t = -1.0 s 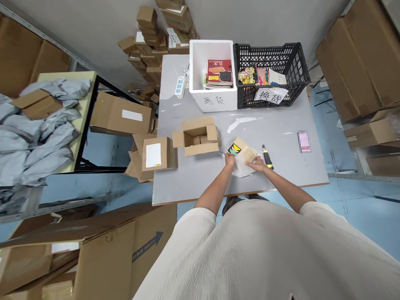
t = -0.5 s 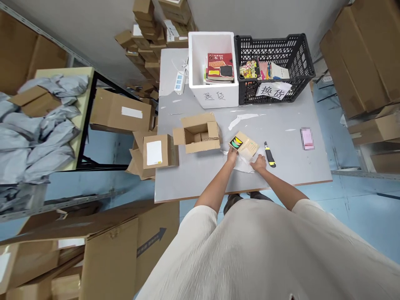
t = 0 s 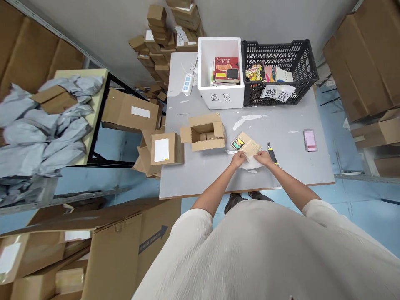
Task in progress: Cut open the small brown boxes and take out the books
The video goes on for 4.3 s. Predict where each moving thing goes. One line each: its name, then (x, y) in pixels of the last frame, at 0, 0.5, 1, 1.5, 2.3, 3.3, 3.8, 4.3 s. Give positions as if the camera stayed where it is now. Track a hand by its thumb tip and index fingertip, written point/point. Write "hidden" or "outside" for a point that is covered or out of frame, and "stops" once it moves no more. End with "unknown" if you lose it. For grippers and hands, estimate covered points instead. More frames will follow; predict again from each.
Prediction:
small tan book with colorful cover design: (246, 144) (246, 144) (246, 144) (246, 144) (243, 152) (245, 147) (247, 150) (250, 152)
white wrapping sheet: (250, 163) (241, 149) (195, 127) (208, 135) (206, 134) stops
left hand: (248, 157)/(247, 153) (242, 143)/(241, 139) (193, 133)/(191, 129) (207, 140)/(208, 135) (212, 142)/(212, 135) (245, 165)/(244, 154) (246, 167)/(244, 157) (245, 163)/(245, 156)
right hand: (255, 157)/(257, 158) (241, 143)/(241, 140) (226, 135)/(226, 132) (217, 144)/(212, 140) (233, 143)/(230, 140) (255, 156)/(253, 151) (254, 158)/(254, 153) (256, 157)/(258, 155)

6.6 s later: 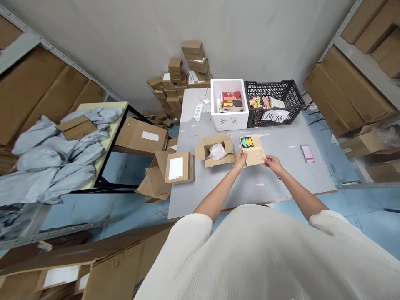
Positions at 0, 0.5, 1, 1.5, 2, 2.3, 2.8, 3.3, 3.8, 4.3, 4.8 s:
small tan book with colorful cover design: (252, 150) (261, 139) (270, 117) (271, 109) (278, 103) stops
white wrapping sheet: (217, 152) (217, 152) (217, 152) (217, 152) (217, 152) (217, 152) (217, 152) (217, 152) (217, 152) (191, 151) (125, 172)
open small brown box: (216, 151) (216, 151) (216, 151) (216, 151) (216, 151) (216, 151) (217, 151) (220, 150) (219, 151) (188, 150) (118, 174)
left hand: (248, 151)/(248, 150) (257, 151)/(254, 147) (267, 128)/(264, 124) (267, 118)/(264, 115) (263, 126)/(261, 123) (252, 134)/(251, 131) (216, 153)/(213, 147) (213, 157)/(209, 152) (216, 163)/(213, 157) (188, 167)/(171, 163) (127, 197)/(107, 196)
right hand: (261, 158)/(263, 159) (269, 146)/(271, 147) (280, 124)/(281, 124) (281, 115)/(284, 114) (275, 125)/(277, 123) (264, 132)/(266, 131) (241, 148)/(241, 146) (231, 155)/(233, 150) (231, 153)/(232, 149) (205, 153)/(206, 145) (140, 172)/(149, 154)

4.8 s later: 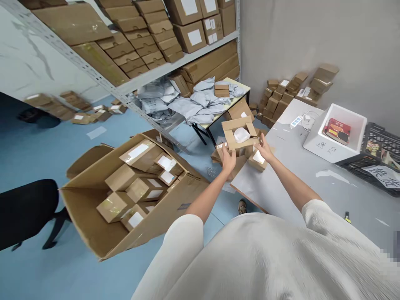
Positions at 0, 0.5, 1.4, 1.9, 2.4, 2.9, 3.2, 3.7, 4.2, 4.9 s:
open small brown box: (240, 133) (220, 131) stops
taped small brown box with white label: (259, 157) (260, 156) (263, 157) (286, 169) (311, 186) (309, 186) (303, 187) (303, 188) (309, 182) (306, 185)
left hand: (233, 150)/(225, 142) (241, 154)/(238, 147) (256, 165)/(257, 155) (279, 177)/(279, 167) (305, 193)/(304, 184) (302, 193)/(293, 182) (298, 185)/(292, 173) (302, 179)/(295, 168) (301, 177)/(297, 169) (299, 182)/(297, 170)
right hand: (254, 141)/(259, 132) (264, 149)/(267, 145) (268, 164)/(269, 161) (291, 177)/(292, 174) (319, 197)/(320, 191) (321, 185)/(321, 177) (320, 194)/(319, 191) (323, 191)/(325, 187) (329, 190)/(326, 188) (323, 196)/(325, 188)

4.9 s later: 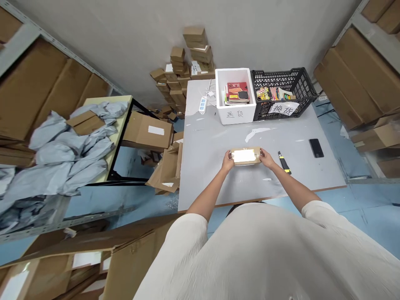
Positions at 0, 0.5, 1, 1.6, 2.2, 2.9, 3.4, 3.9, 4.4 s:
taped small brown box with white label: (245, 156) (247, 155) (249, 158) (251, 160) (264, 157) (275, 156) (282, 154) stops
black and yellow utility knife: (284, 163) (284, 163) (284, 163) (284, 163) (284, 163) (289, 161) (304, 150) (304, 145) (298, 146)
left hand: (235, 159)/(230, 149) (236, 157)/(232, 150) (236, 161)/(233, 156) (239, 156)/(233, 149) (255, 159)/(249, 154) (265, 159)/(259, 154) (273, 156)/(267, 151) (273, 156)/(267, 151) (274, 155)/(268, 148)
right hand: (258, 157)/(257, 148) (260, 156)/(262, 146) (264, 158)/(263, 155) (261, 153)/(264, 147) (282, 152)/(279, 151) (288, 166)/(289, 162) (302, 159)/(305, 153) (302, 153)/(304, 149) (299, 148)/(294, 146)

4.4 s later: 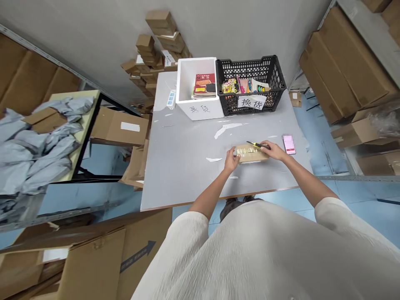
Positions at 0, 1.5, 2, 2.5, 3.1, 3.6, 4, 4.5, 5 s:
taped small brown box with white label: (251, 153) (250, 154) (250, 154) (250, 154) (253, 154) (253, 154) (253, 154) (245, 154) (237, 156)
black and yellow utility knife: (259, 146) (247, 152) (248, 152) (251, 153) (265, 152) (276, 152) (283, 151) (274, 154) (262, 154)
left hand: (240, 155)/(236, 147) (242, 156)/(239, 147) (241, 157)/(241, 148) (240, 157)/(240, 147) (239, 157)/(240, 147) (239, 157)/(239, 147) (244, 158)/(247, 150) (247, 162)/(249, 155) (238, 164)/(242, 156)
right hand: (262, 148)/(259, 146) (252, 154)/(251, 152) (252, 154)/(252, 153) (254, 153)/(254, 153) (268, 153)/(267, 153) (279, 153)/(279, 154) (285, 154)/(283, 153) (277, 157)/(275, 157) (265, 155)/(263, 155)

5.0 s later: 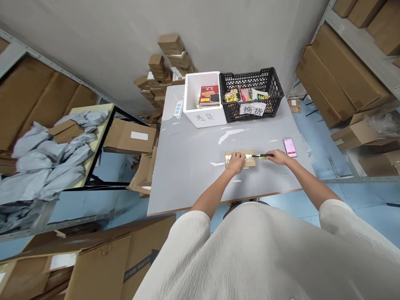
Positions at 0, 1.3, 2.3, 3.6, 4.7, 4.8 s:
taped small brown box with white label: (240, 159) (240, 160) (240, 159) (237, 161) (227, 161) (226, 160)
black and yellow utility knife: (264, 156) (267, 158) (265, 160) (245, 155) (247, 156) (246, 158)
left hand: (241, 167)/(245, 159) (244, 158)/(246, 151) (244, 159)/(246, 152) (229, 165)/(230, 157) (231, 167)/(236, 156) (229, 167)/(235, 157)
right hand: (267, 157)/(265, 158) (269, 160)/(269, 161) (266, 163)/(263, 157) (246, 158)/(245, 155) (242, 154)/(244, 155) (241, 156)/(244, 158)

